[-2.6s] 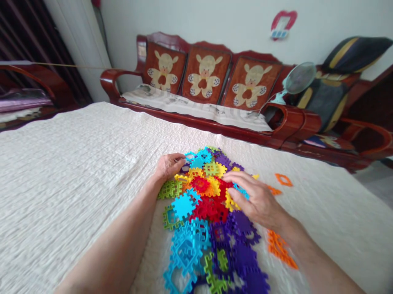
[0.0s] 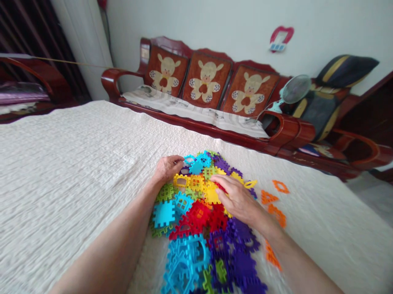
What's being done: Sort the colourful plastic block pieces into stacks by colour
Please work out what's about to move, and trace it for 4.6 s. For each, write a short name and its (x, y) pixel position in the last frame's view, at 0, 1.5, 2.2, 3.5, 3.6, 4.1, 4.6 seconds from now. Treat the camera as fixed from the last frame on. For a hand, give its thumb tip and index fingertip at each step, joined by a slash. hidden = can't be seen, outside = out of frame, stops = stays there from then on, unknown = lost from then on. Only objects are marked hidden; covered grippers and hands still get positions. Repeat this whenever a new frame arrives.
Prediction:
orange square frame piece: hidden (188, 176) (206, 177) (321, 259) stops
right hand: (219, 190)/(210, 181) (196, 184)/(189, 177) (210, 169)/(205, 168) (297, 235)/(296, 229) (299, 238)/(295, 229) (210, 169)/(210, 159) (180, 184)/(177, 173)

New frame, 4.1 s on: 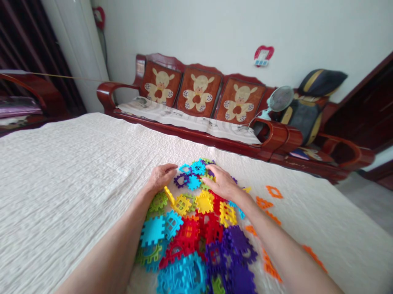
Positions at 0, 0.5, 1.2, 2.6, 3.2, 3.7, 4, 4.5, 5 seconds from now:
left hand: (176, 171)/(177, 169) (173, 166)/(175, 165) (172, 167)/(174, 166) (146, 215)/(152, 203) (148, 215)/(154, 206) (146, 186)/(152, 182) (150, 185)/(155, 182) stops
right hand: (204, 178)/(204, 167) (174, 196)/(172, 184) (213, 188)/(207, 185) (164, 266)/(161, 233) (223, 250)/(218, 231) (219, 206)/(214, 192) (209, 182)/(215, 173) (184, 202)/(185, 183) (221, 189)/(220, 180)

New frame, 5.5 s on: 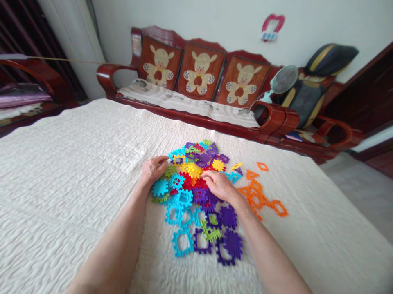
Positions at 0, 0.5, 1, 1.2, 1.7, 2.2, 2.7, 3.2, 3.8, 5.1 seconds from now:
orange square frame piece: (279, 207) (279, 207) (279, 207) (279, 207) (284, 209) (289, 205) (284, 203) (269, 167) (263, 166) (274, 169)
left hand: (166, 162)/(168, 159) (175, 165)/(176, 158) (184, 159)/(184, 158) (180, 151)/(180, 152) unknown
right hand: (207, 176)/(201, 175) (211, 203)/(207, 189) (232, 208)/(227, 196) (261, 199)/(255, 193) (280, 213)/(279, 199) (295, 207)/(286, 200) (282, 209)/(281, 198) (269, 173)/(264, 164) (262, 171)/(258, 167) (272, 173)/(268, 164)

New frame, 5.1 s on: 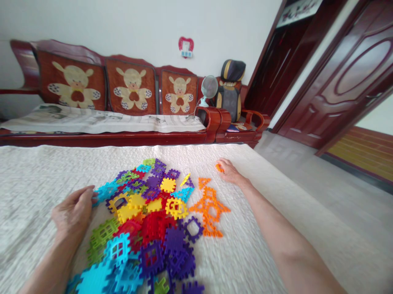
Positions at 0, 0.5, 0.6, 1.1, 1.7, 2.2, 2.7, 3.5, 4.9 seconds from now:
orange square frame piece: (209, 194) (209, 194) (210, 193) (221, 184) (222, 174) (222, 166) (222, 167) (222, 167) hidden
orange square frame piece: (212, 212) (212, 212) (212, 212) (212, 212) (212, 212) (212, 212) (212, 212) (214, 205) (222, 166)
right hand: (220, 172)/(215, 164) (211, 198)/(210, 191) (211, 195)/(212, 192) (226, 188)/(223, 186) (222, 179)/(217, 171) (225, 170)/(219, 164) (219, 190)/(214, 184) (214, 203)/(209, 202) (224, 170)/(220, 163)

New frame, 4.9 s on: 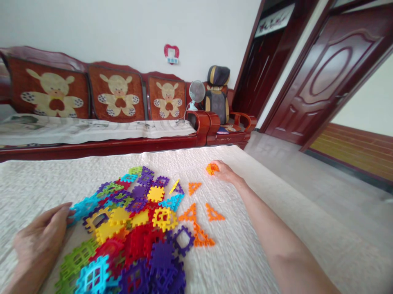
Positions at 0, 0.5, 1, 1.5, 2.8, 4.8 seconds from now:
orange triangle piece: (193, 187) (193, 187) (194, 187) (202, 186) (214, 172) hidden
orange triangle piece: (214, 214) (214, 214) (214, 214) (214, 214) (214, 214) (219, 184)
right hand: (214, 172)/(210, 165) (203, 191)/(196, 181) (198, 191)/(190, 186) (207, 184)/(201, 181) (219, 173)/(215, 167) (223, 183)/(219, 181)

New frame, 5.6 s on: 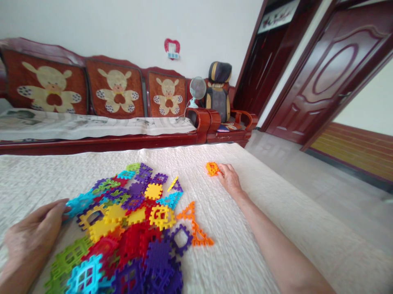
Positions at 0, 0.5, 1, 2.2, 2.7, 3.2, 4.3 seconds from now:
orange triangle piece: (188, 212) (188, 212) (190, 206) (212, 174) (216, 172) hidden (215, 174)
orange triangle piece: (200, 237) (200, 237) (200, 237) (200, 237) (200, 237) (200, 237) (208, 198)
right hand: (220, 173)/(217, 166) (194, 207)/(187, 200) (193, 212)/(190, 207) (215, 178)/(213, 176) (222, 174)/(216, 170) (213, 178)/(208, 176) (214, 198)/(207, 192)

